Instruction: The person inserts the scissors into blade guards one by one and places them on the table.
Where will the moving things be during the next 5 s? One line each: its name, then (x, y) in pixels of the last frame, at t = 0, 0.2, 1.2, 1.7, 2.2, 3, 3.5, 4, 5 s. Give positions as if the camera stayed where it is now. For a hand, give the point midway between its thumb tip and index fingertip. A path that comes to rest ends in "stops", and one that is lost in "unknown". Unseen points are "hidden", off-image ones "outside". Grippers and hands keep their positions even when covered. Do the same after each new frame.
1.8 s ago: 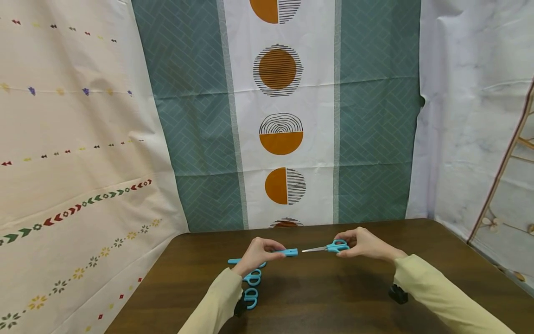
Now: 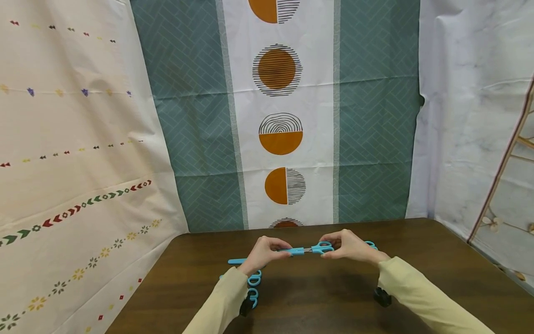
light blue scissors: (315, 249) (314, 249) (312, 251) (311, 251) (309, 252) (305, 256) (302, 261) (300, 267) (297, 273)
light blue blade guard: (293, 251) (292, 251) (293, 251) (293, 252) (293, 252) (291, 256) (289, 263) (286, 268) (284, 273)
left hand: (289, 253) (289, 253) (290, 253) (290, 253) (291, 253) (288, 258) (285, 264) (283, 269) (282, 275)
right hand: (320, 253) (318, 252) (317, 254) (314, 255) (311, 256) (308, 260) (304, 266) (301, 270) (299, 276)

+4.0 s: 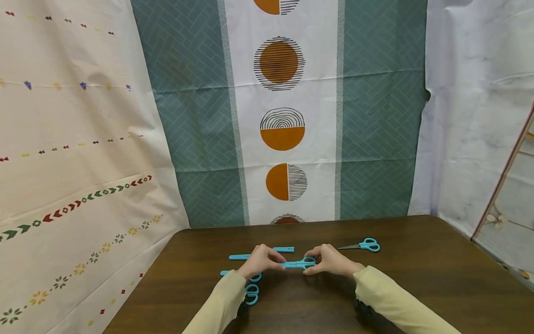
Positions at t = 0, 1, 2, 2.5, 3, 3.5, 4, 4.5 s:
left hand: (284, 266) (282, 271) (281, 273) (281, 274) (281, 269) (278, 252) (282, 247) (282, 242)
right hand: (302, 268) (300, 273) (299, 273) (300, 274) (301, 268) (312, 254) (332, 244) (352, 242)

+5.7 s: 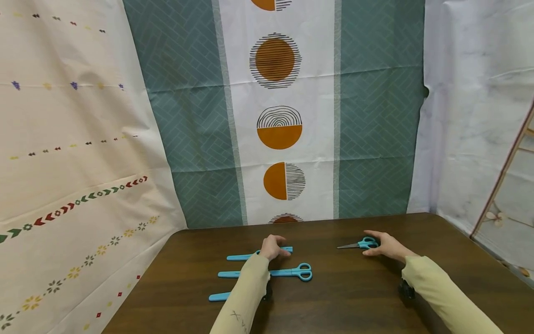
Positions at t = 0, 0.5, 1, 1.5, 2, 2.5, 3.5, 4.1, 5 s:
light blue scissors: (360, 244) (360, 245) (361, 244) (361, 245) (361, 243) (354, 242) (331, 246) (322, 249) (314, 250)
right hand: (362, 243) (365, 246) (365, 246) (365, 248) (363, 245) (358, 242) (338, 245) (329, 246) (322, 248)

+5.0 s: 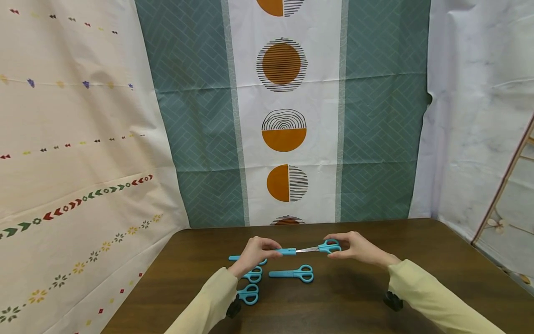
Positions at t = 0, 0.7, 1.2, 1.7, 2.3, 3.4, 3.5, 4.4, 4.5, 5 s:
light blue scissors: (322, 248) (314, 248) (312, 248) (311, 248) (311, 250) (308, 257) (307, 259) (302, 285) (301, 288) (299, 294)
light blue blade guard: (285, 251) (288, 249) (290, 249) (291, 249) (292, 250) (293, 257) (292, 259) (288, 286) (287, 289) (285, 295)
left hand: (279, 253) (282, 251) (284, 250) (285, 251) (286, 251) (289, 258) (288, 261) (283, 289) (283, 292) (281, 298)
right hand: (325, 249) (318, 249) (315, 250) (315, 250) (314, 251) (310, 261) (308, 264) (304, 288) (304, 291) (302, 299)

